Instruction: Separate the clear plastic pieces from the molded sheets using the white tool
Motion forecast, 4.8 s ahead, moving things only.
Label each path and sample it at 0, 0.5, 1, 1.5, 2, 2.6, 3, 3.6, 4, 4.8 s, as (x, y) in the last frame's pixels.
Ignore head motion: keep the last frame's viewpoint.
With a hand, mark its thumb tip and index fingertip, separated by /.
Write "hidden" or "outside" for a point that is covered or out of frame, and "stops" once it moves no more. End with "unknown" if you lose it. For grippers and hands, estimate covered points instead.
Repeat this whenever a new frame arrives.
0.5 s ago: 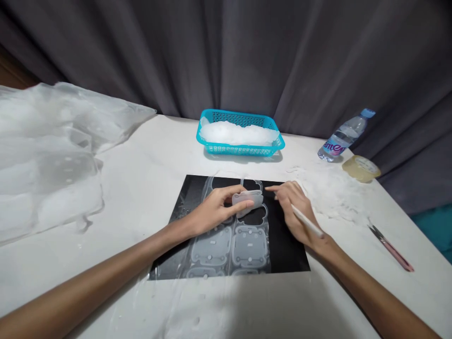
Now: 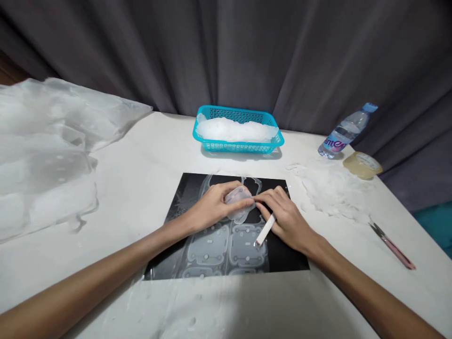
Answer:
white flat tool: (266, 230) (269, 229) (272, 223) (273, 219) (269, 211) (271, 236) (276, 237) (271, 252) (371, 180) (302, 226)
clear plastic piece: (239, 200) (237, 200) (236, 200) (237, 202) (235, 204) (237, 210) (247, 218) (249, 218) (395, 145) hidden
right hand: (260, 206)/(252, 203) (262, 204)/(257, 207) (256, 205)/(252, 181) (253, 208)/(251, 207) (263, 200)/(261, 201) (255, 219)/(255, 211) (264, 213)/(262, 214) (259, 221)/(255, 224) (373, 155)/(374, 157) (270, 215)/(264, 217)

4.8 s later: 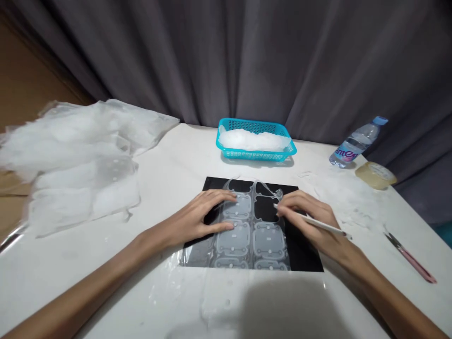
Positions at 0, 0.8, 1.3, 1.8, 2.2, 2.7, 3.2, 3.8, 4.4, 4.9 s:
white flat tool: (316, 223) (268, 231) (267, 245) (269, 248) (276, 246) (282, 226) (259, 238) (252, 239) (264, 224) (256, 235)
clear molded plastic sheet: (251, 239) (242, 245) (243, 246) (243, 245) (243, 242) (237, 242) (236, 240) (236, 248) (242, 237) (240, 241)
clear plastic piece: (238, 206) (238, 206) (238, 206) (238, 206) (239, 206) (236, 200) (229, 210) (232, 220) (219, 201) (223, 210)
left hand: (233, 227)/(238, 202) (233, 233)/(238, 206) (237, 228)/(237, 205) (237, 231)/(237, 204) (239, 229)/(235, 192) (241, 215)/(240, 186) (239, 206)/(234, 201) (244, 210)/(243, 217) (218, 182)/(216, 189) (238, 209)/(233, 206)
right hand: (287, 212)/(281, 214) (247, 228)/(241, 228) (241, 230)/(238, 228) (244, 229)/(241, 225) (255, 209)/(246, 202) (257, 210)/(244, 198) (252, 211)/(243, 189) (249, 213)/(242, 211) (262, 203)/(259, 205) (243, 215)/(234, 207)

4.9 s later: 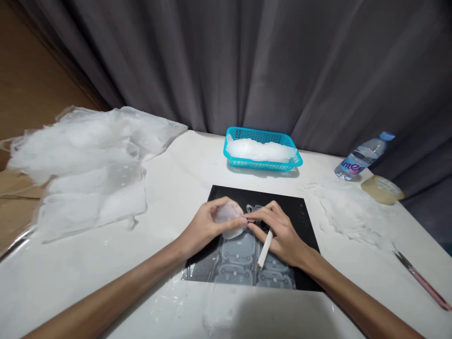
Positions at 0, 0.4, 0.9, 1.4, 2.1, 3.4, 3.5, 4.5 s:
white flat tool: (266, 249) (263, 253) (274, 227) (271, 254) (275, 251) (271, 262) (271, 262) (268, 273)
clear plastic piece: (230, 219) (229, 230) (226, 213) (240, 230) (243, 237) (244, 234) stops
left hand: (247, 220)/(241, 216) (243, 220)/(237, 222) (233, 198)/(228, 202) (247, 217)/(246, 214) (245, 222)/(243, 221) (243, 221)/(237, 217) stops
right hand: (252, 226)/(243, 217) (251, 228)/(248, 231) (270, 206)/(266, 194) (254, 227)/(253, 226) (256, 227)/(251, 219) (263, 230)/(258, 217) (263, 230)/(257, 218) (258, 243)/(253, 231)

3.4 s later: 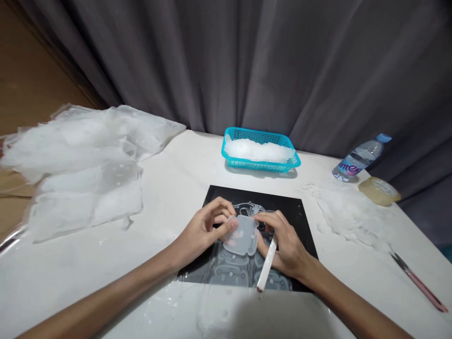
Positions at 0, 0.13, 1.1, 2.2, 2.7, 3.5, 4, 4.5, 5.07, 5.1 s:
white flat tool: (267, 264) (267, 264) (264, 275) (293, 155) (338, 215) (307, 250) (308, 254) (309, 277) (297, 277) (297, 279)
clear molded plastic sheet: (249, 267) (249, 267) (249, 267) (250, 249) (246, 246) (250, 240) (250, 243) (250, 245) (246, 243) (246, 243)
left hand: (239, 221)/(234, 218) (239, 221)/(235, 217) (240, 219)/(236, 216) (245, 262)/(248, 231) (239, 247)/(246, 225) (260, 255)/(263, 223) (261, 259)/(265, 234) (263, 260)/(261, 239) (267, 257)/(262, 215) (267, 257)/(262, 212)
right hand: (260, 232)/(254, 218) (260, 231)/(254, 219) (255, 244)/(250, 232) (289, 154)/(289, 155) (325, 182)/(297, 183) (274, 246)/(272, 247) (274, 248)/(271, 249) (276, 251)/(267, 252) (270, 250)/(260, 236) (269, 251)/(259, 238)

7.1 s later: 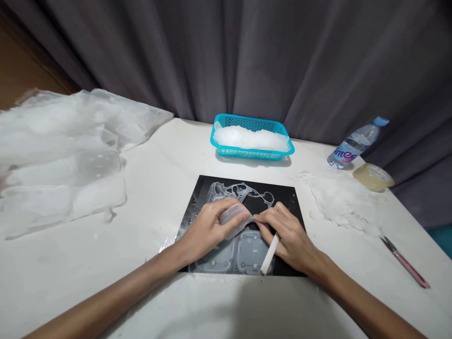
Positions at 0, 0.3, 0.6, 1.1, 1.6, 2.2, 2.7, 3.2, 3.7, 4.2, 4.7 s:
white flat tool: (270, 254) (274, 248) (283, 237) (282, 252) (296, 252) (280, 254) (299, 187) (276, 206) (250, 228) (252, 236) (251, 237)
clear molded plastic sheet: (236, 239) (235, 231) (234, 238) (234, 238) (234, 238) (234, 238) (233, 233) (228, 234) (221, 243) (216, 247) (218, 247)
clear plastic piece: (236, 219) (204, 190) (230, 213) (238, 225) (241, 228) (244, 229) (282, 163) hidden hidden hidden hidden
left hand: (244, 209)/(241, 217) (212, 176)/(207, 182) (236, 197)/(235, 206) (247, 217)/(241, 217) (247, 213)/(237, 220) (247, 215)/(241, 221) (222, 223)/(232, 221) (217, 232)/(228, 213) (216, 244)/(227, 209) (217, 245)/(230, 206) (218, 244)/(230, 206)
right hand: (260, 224)/(253, 226) (268, 219)/(263, 226) (275, 217)/(267, 198) (256, 230)/(254, 226) (268, 220)/(260, 229) (259, 229)/(252, 217) (295, 161)/(291, 163) (280, 146)/(265, 153) (222, 233)/(224, 233) (226, 238)/(223, 237) (226, 238)/(222, 238)

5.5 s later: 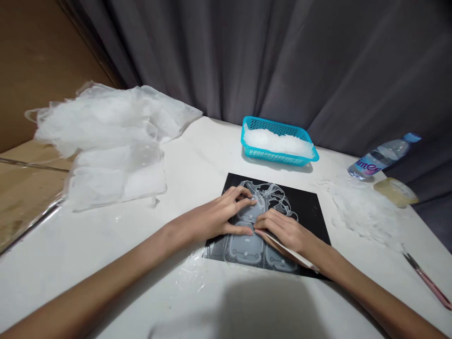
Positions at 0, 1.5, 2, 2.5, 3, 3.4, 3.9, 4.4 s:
white flat tool: (288, 250) (286, 246) (284, 250) (292, 262) (294, 244) (293, 234) (291, 252) (293, 258)
clear molded plastic sheet: (260, 235) (263, 233) (261, 233) (260, 232) (263, 217) (263, 208) (267, 209) (267, 209)
left hand: (252, 233)/(263, 204) (253, 234)/(259, 191) (255, 232)/(260, 192) (255, 232)/(259, 193) (251, 221)/(257, 206) (249, 238)/(257, 217) (251, 236)/(259, 212) (251, 233)/(259, 213)
right hand: (261, 235)/(253, 234) (259, 229)/(254, 218) (259, 230)/(252, 219) (259, 227)/(253, 216) (262, 237)/(256, 235) stops

